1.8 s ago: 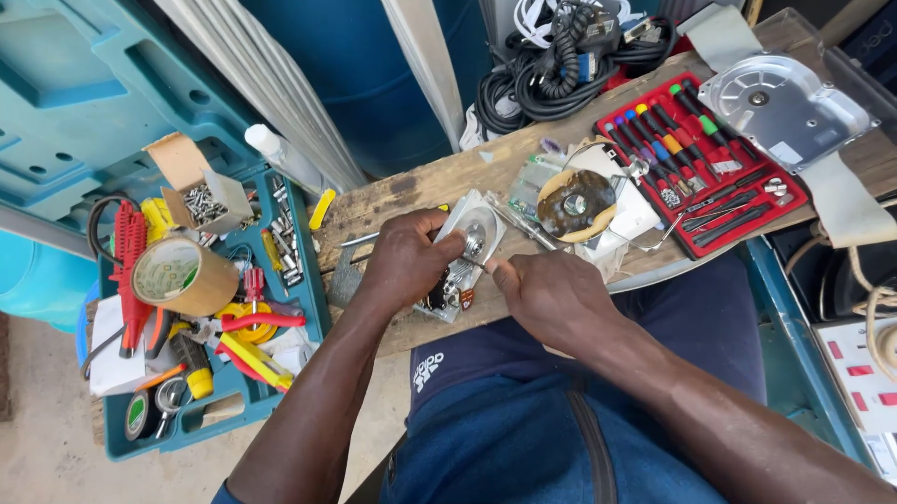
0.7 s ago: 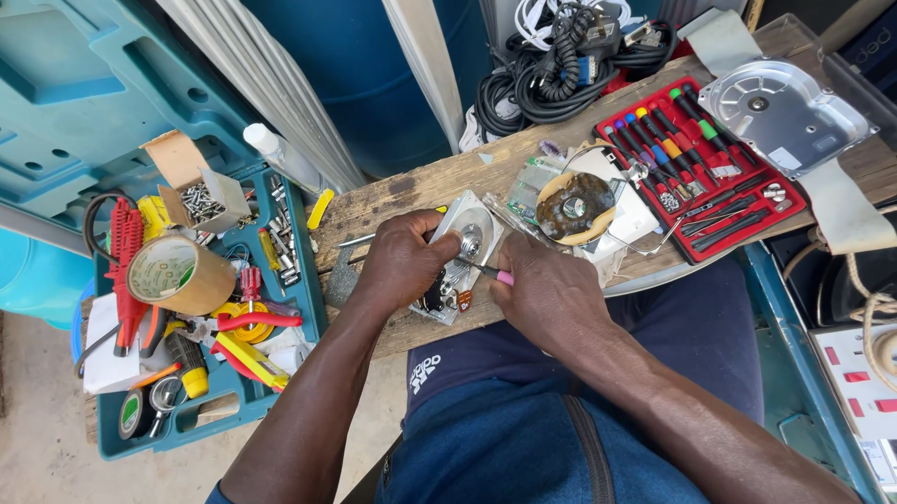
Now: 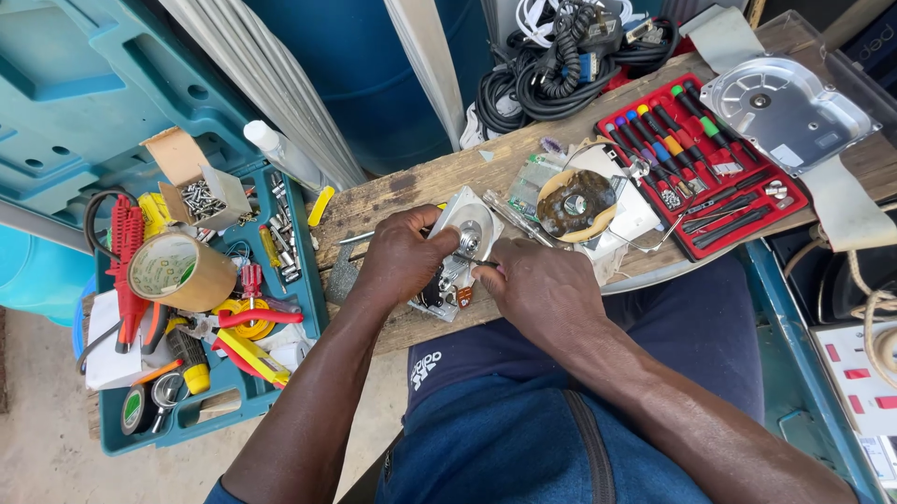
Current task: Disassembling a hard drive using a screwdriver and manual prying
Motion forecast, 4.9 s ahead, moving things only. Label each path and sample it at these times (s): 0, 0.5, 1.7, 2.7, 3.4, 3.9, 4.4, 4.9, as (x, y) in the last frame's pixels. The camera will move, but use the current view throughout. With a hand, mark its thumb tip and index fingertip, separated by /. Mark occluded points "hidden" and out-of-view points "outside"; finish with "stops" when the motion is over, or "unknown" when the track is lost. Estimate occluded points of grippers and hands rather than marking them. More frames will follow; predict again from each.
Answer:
silver hard drive base casing: (454, 258) (446, 259) (422, 263) (435, 270) (427, 271) stops
round silver spindle motor: (468, 237) (460, 241) (441, 235) hidden (468, 232) (477, 221) (477, 220) (469, 224)
pink and black precision screwdriver: (486, 263) hidden (464, 247) (494, 233) (496, 236) (508, 228) (503, 224) (513, 226)
left hand: (456, 232)/(461, 236) (450, 235)/(455, 239) (443, 225)/(450, 229) (420, 235)/(418, 239) (467, 243)/(471, 235) (463, 236)/(468, 226) (469, 235)/(474, 217) (459, 231)/(467, 199)
right hand: (480, 266)/(501, 268) (466, 266)/(490, 259) (453, 254)/(461, 228) (481, 247)/(491, 224) (474, 246)/(483, 215) (477, 239)/(485, 207) (475, 241)/(483, 205) (483, 231)/(488, 221)

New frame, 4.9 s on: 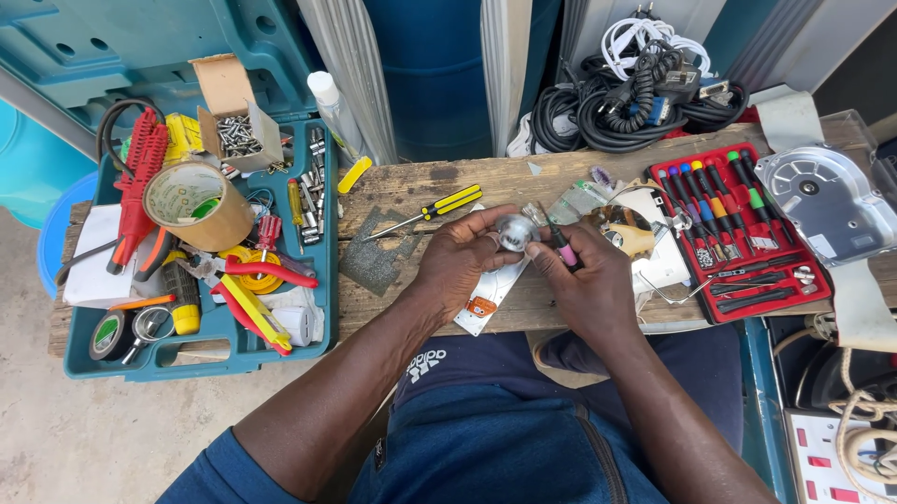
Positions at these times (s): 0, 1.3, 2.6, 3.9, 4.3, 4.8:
round silver spindle motor: (516, 234) (529, 244) (543, 234) (507, 267) (502, 254) (521, 248)
pink and black precision screwdriver: (563, 248) (581, 243) (540, 276) (775, 270) (695, 253) (562, 278)
left hand: (502, 238)/(517, 208) (509, 235)/(523, 236) (528, 223)/(540, 219) (498, 254)/(511, 236) (472, 240)/(503, 224) (507, 245)/(524, 221)
right hand: (532, 245)/(538, 237) (549, 250)/(553, 246) (546, 232)/(529, 237) (781, 240)/(738, 228) (646, 242)/(646, 227) (518, 273)/(527, 239)

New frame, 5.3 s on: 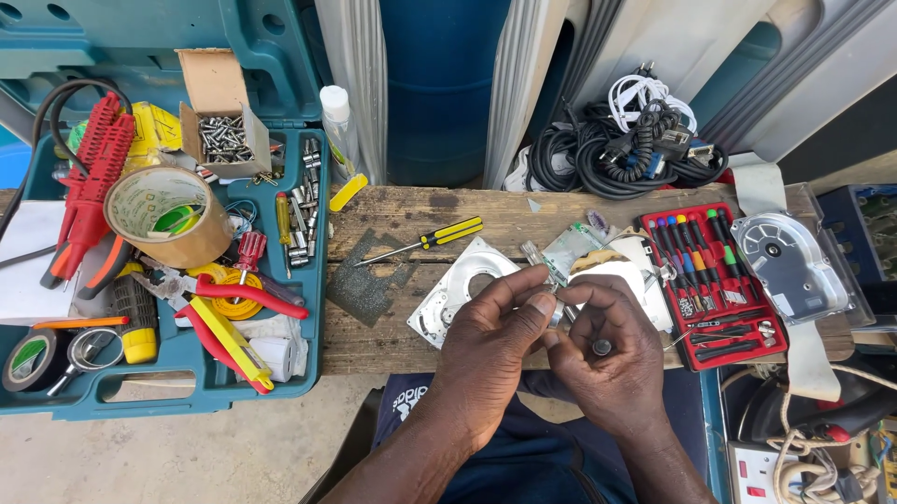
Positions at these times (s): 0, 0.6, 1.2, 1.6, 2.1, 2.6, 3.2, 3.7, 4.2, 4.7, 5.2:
round silver spindle motor: (552, 295) (551, 298) (554, 298) (541, 294) (528, 294) (520, 291) (529, 288) (534, 287) (538, 290) (538, 300) (515, 326)
pink and black precision screwdriver: (591, 337) (649, 354) (648, 358) (642, 356) (640, 340) (723, 327) (718, 362) hidden (713, 367) (737, 379) hidden
left hand: (548, 301)/(549, 269) (519, 286)/(531, 292) (525, 292)/(540, 283) (523, 293)/(541, 264) (515, 286)/(527, 279) (512, 283)/(527, 261) (524, 299)/(536, 259) (530, 302)/(542, 257) (533, 312)/(549, 254) (540, 322)/(546, 267) (492, 267)/(539, 306)
right hand: (551, 330)/(562, 299) (553, 324)/(566, 312) (554, 321)/(574, 294) (547, 329)/(559, 298) (609, 318)/(592, 300) (622, 329)/(598, 303) (594, 329)/(590, 308) (576, 332)/(587, 318) (585, 331)/(607, 319) (600, 326)/(608, 326) (623, 340)/(626, 335)

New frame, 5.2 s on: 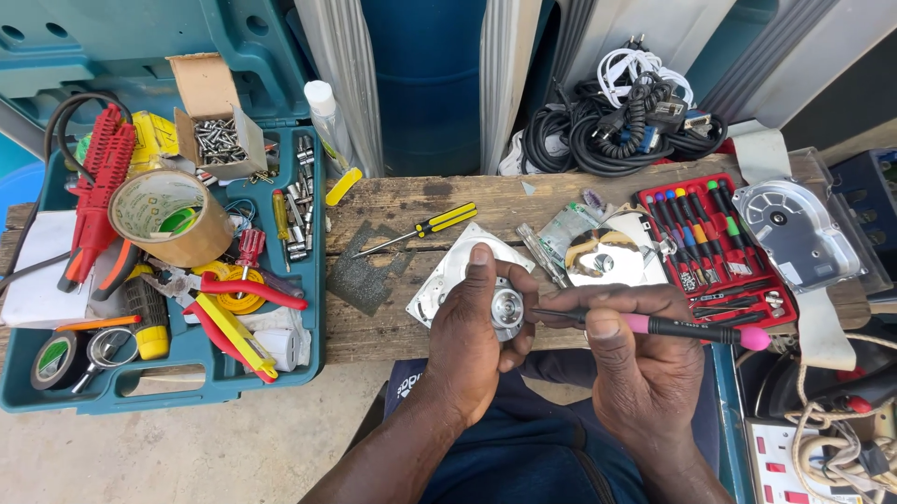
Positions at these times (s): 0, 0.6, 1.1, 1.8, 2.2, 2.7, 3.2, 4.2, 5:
round silver spindle motor: (503, 309) (496, 302) (481, 293) (489, 301) (486, 292) (501, 288) (529, 282) (561, 282) (568, 285)
pink and black precision screwdriver: (650, 325) (670, 269) (541, 279) (535, 251) stops
clear-handled tester screwdriver: (544, 259) (544, 259) (544, 259) (536, 263) (611, 226) (532, 271) (560, 286) (593, 281) (625, 287)
left hand: (476, 251)/(527, 289) (476, 247)/(528, 265) (449, 247)/(503, 257) (451, 245)/(518, 270) (474, 261)/(512, 245) (479, 271)/(515, 243) (520, 308)/(543, 242) (551, 307)/(555, 274) (553, 313)/(544, 239)
right hand: (602, 315)/(607, 310) (624, 270)/(632, 259) (530, 302)/(553, 286) (561, 295)/(561, 278) (616, 267)/(626, 234) (538, 301)/(516, 286) (549, 305)/(540, 273) (568, 306)/(574, 272) (569, 312)/(587, 270)

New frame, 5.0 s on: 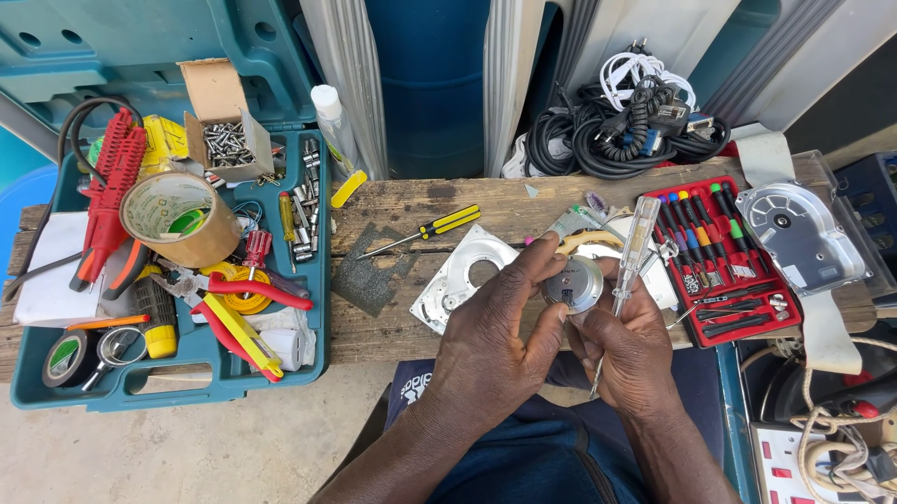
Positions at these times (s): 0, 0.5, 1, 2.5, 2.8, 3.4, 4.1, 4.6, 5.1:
round silver spindle motor: (572, 284) (572, 290) (574, 297) (555, 289) (556, 294) (514, 279) (501, 282) (487, 271) (487, 266)
clear-handled tester screwdriver: (626, 276) (616, 280) (615, 284) (604, 288) (594, 290) (617, 295) (613, 295) (584, 287) (602, 284)
small metal spacer ring: hidden hidden hidden (564, 291) (563, 298) (591, 297) (585, 290) (543, 308) (512, 318)
left hand: (557, 311)/(549, 238) (555, 319)/(560, 252) (561, 325)/(571, 254) (543, 291)/(563, 256) (537, 283)/(561, 261) (482, 252)/(544, 255) (463, 249)/(536, 261) (437, 239)/(523, 249) (437, 237)/(519, 243)
right hand: (573, 312)/(590, 270) (573, 317)/(586, 274) (583, 323)/(585, 272) (561, 310)/(567, 287) (559, 314)/(570, 291) (615, 300)/(577, 292) (603, 298)/(587, 288) (545, 327)/(547, 290) (557, 309)/(557, 285)

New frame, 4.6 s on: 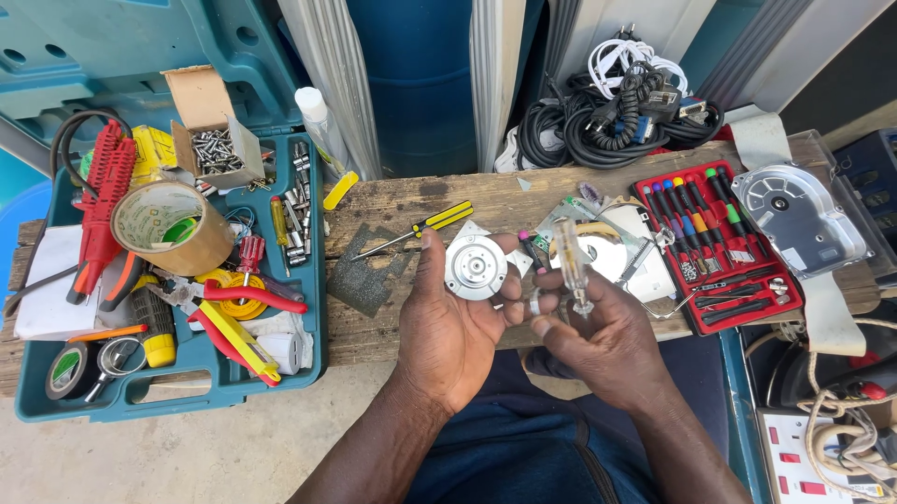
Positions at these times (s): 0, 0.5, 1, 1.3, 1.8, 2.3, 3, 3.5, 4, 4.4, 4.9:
round silver spindle motor: (475, 267) (475, 262) (527, 276) (537, 280) (527, 281) (543, 287) (543, 276) (542, 282) (511, 267) (503, 259) (498, 259)
clear-handled tester screwdriver: (576, 280) (593, 276) (583, 283) (583, 286) (588, 286) (579, 282) (589, 273) (587, 280) (556, 292) (538, 291) (540, 290)
small metal spacer ring: (534, 302) (502, 314) (508, 328) (511, 331) (511, 329) (525, 339) (518, 322) (520, 326) (509, 315) stops
left hand: (423, 237)/(512, 244) (423, 235)/(507, 237) (511, 256)/(547, 252) (520, 263)/(550, 265) (505, 259)/(541, 249) (515, 267)/(557, 259) (521, 272)/(548, 242) (516, 268)/(549, 245) (482, 253)/(509, 238) (485, 255)/(502, 229) (475, 249)/(501, 227)
right hand: (538, 322)/(539, 284) (549, 303)/(548, 279) (531, 303)/(541, 255) (535, 305)/(543, 266) (540, 303)/(547, 269) (526, 309)/(554, 270) (533, 297)/(555, 275) (547, 303)/(552, 277) (512, 322)/(521, 316) (525, 321)/(518, 309) (516, 328)/(522, 333)

